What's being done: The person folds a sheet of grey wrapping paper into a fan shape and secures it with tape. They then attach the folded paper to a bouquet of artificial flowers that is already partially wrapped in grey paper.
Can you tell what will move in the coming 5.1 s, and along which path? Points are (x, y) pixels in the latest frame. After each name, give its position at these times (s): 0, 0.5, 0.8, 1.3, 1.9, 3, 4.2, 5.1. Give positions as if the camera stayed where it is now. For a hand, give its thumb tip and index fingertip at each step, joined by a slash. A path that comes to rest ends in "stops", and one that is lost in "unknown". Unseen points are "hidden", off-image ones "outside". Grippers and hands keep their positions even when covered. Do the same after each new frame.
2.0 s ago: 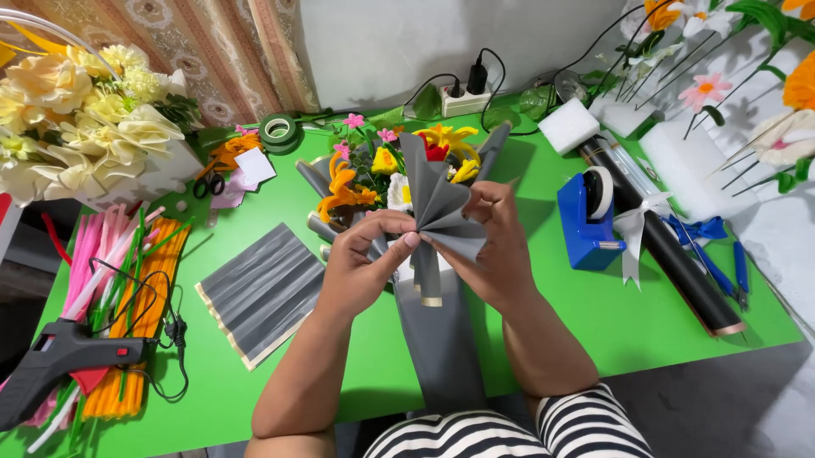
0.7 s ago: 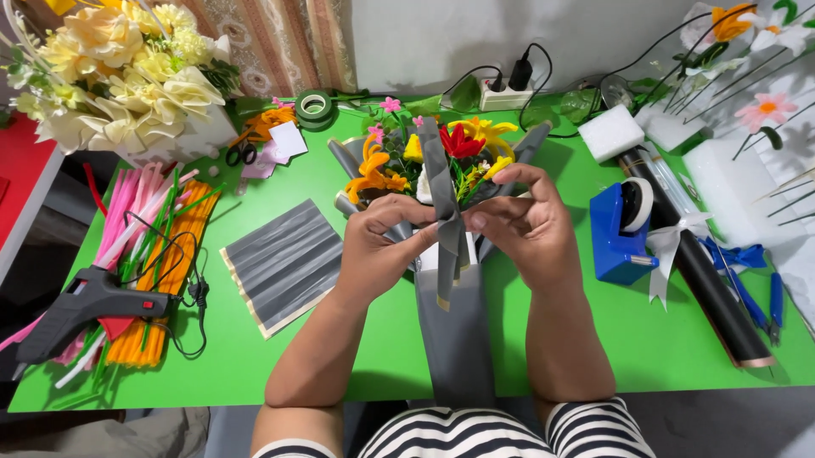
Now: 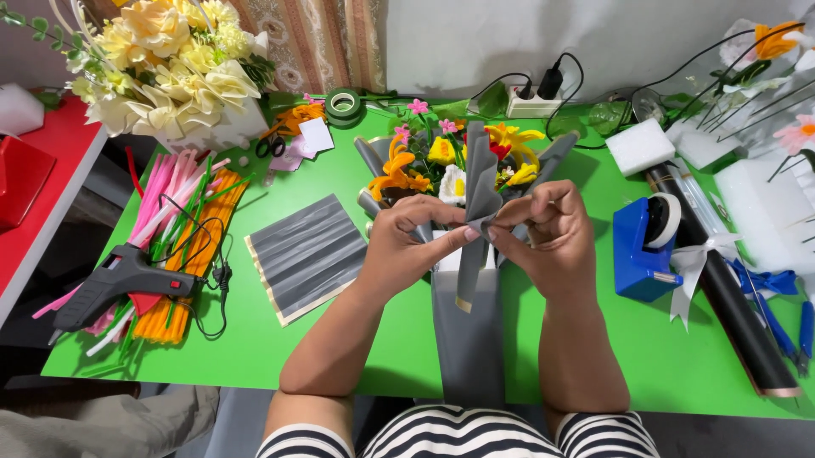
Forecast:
grey pleated paper fan: (479, 219) (483, 216) (486, 211) (580, 182) (488, 215) (548, 190) (598, 278) (606, 302)
grey gold-edged wrapping paper sheet: (309, 256) (309, 256) (309, 256) (309, 256) (309, 256) (309, 256) (297, 247) (458, 217)
left hand: (473, 233)/(465, 216) (474, 230)/(470, 224) (479, 234)/(468, 180) (435, 203)/(423, 156) (468, 259)/(443, 164) (399, 227)/(373, 154) (315, 284)/(306, 268) (464, 270)/(466, 250)
right hand: (485, 236)/(533, 213) (493, 228)/(536, 209) (492, 221)/(537, 211) (588, 192)/(619, 183) (506, 214)/(500, 209) (558, 198)/(567, 194) (604, 294)/(597, 278) (478, 265)/(479, 250)

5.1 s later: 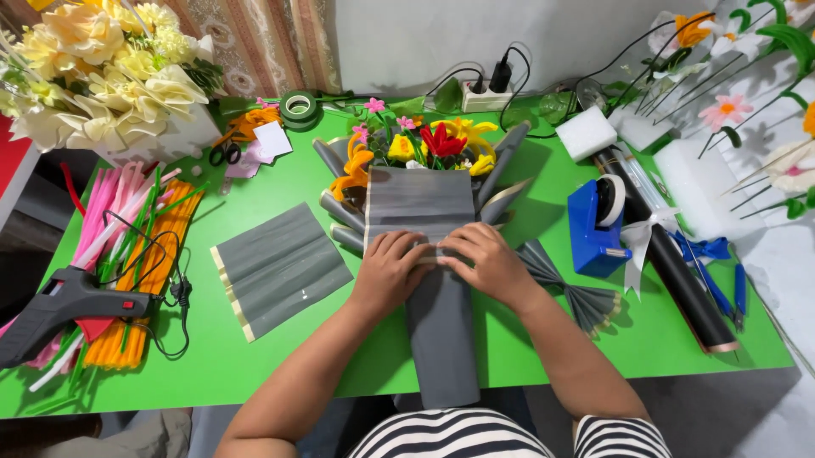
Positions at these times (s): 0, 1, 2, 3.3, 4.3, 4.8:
left hand: (431, 265)/(431, 246) (418, 268)/(414, 253) (388, 256)/(388, 262) (398, 252)/(401, 259) (407, 265)/(408, 262) (391, 262)/(409, 264)
right hand: (442, 259)/(442, 244) (439, 263)/(440, 253) (449, 255)/(450, 250) (454, 254)/(445, 249) (455, 256)/(458, 258) (455, 262)/(450, 261)

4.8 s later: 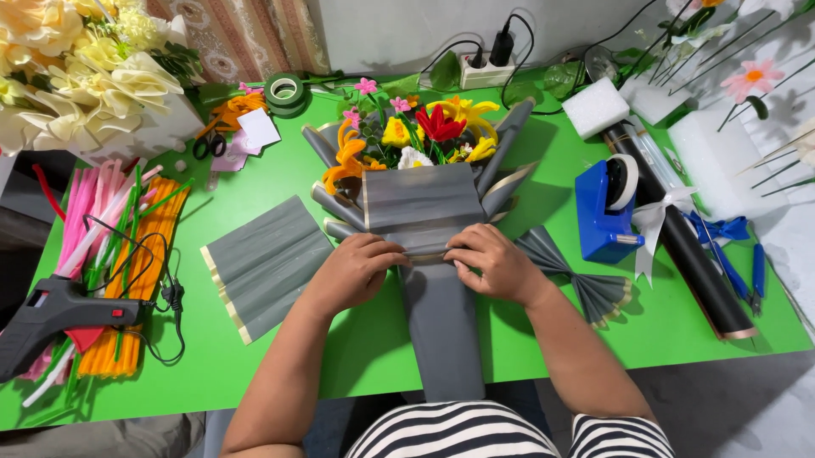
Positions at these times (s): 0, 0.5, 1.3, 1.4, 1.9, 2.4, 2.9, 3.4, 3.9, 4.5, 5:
left hand: (386, 261)/(406, 262) (397, 261)/(404, 255) (396, 269)/(394, 264) (396, 268)/(394, 263) (393, 262)/(391, 258) (391, 261)/(392, 256) (386, 257)/(398, 254) (389, 262)/(398, 258) (383, 259)/(387, 252) (384, 257)/(389, 254) (402, 271)/(392, 250)

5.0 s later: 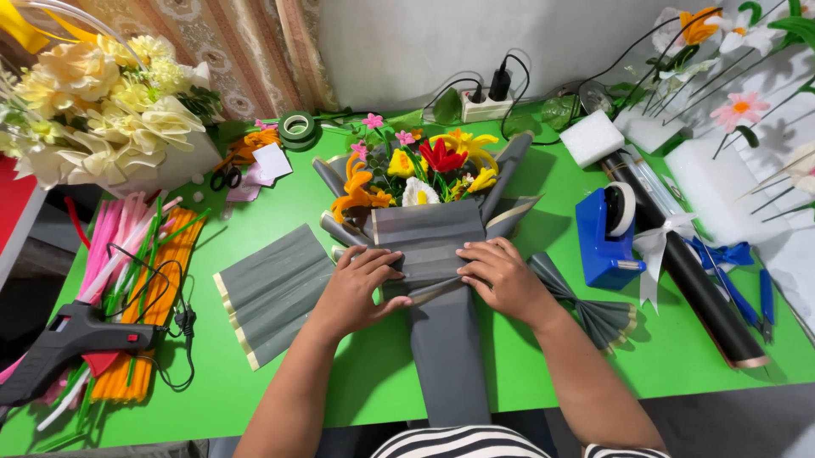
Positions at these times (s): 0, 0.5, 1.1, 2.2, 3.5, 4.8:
left hand: (408, 298)/(397, 278) (406, 277)/(405, 272) (436, 307)/(432, 294) (433, 294)/(430, 282) (411, 280)/(419, 276) (417, 287)/(416, 281)
right hand: (459, 279)/(462, 275) (456, 281)/(452, 264) (439, 302)/(442, 284) (440, 297)/(443, 278) (441, 289)/(443, 274) (456, 278)/(455, 270)

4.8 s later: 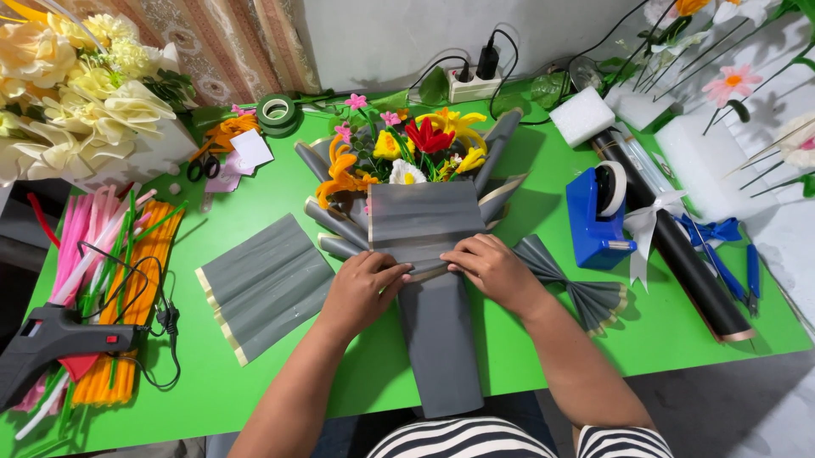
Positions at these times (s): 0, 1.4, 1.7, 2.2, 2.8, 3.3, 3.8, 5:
grey gold-edged wrapping paper sheet: (425, 228) (413, 229) (413, 228) (414, 228) (425, 221) (351, 245) (299, 315) (242, 317)
left hand: (407, 276)/(406, 270) (400, 282)/(395, 274) (402, 280)/(394, 275) (400, 279)/(395, 276) (394, 270)/(386, 248) (333, 294)/(327, 284) (282, 384)/(269, 362) (273, 361)/(272, 355)
right hand: (448, 266)/(446, 258) (450, 269)/(450, 256) (452, 267)/(451, 256) (452, 265)/(455, 255) (456, 252)/(449, 245) (409, 275)/(377, 270) (345, 341)/(336, 341) (289, 346)/(284, 328)

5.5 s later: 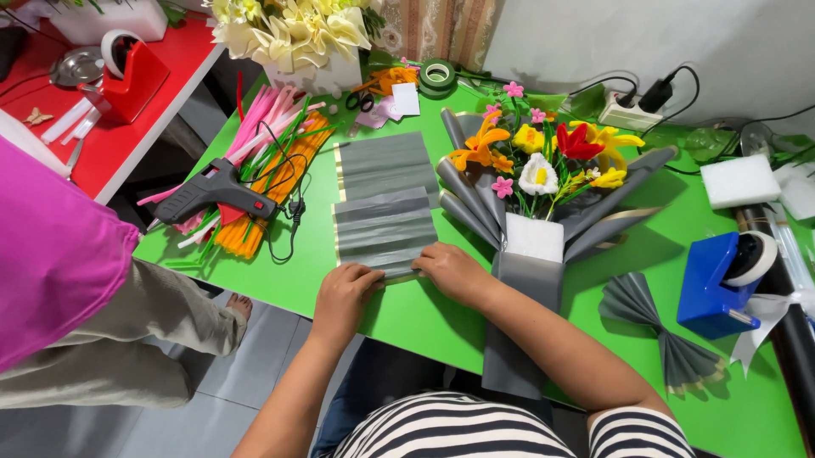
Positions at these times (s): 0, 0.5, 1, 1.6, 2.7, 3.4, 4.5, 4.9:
left hand: (380, 282)/(380, 276) (380, 285)/(375, 279) (375, 285)/(374, 281) (363, 287)/(376, 278) (362, 287)/(362, 284) (363, 286)/(361, 285) (357, 287)/(360, 275) (359, 287)/(356, 282)

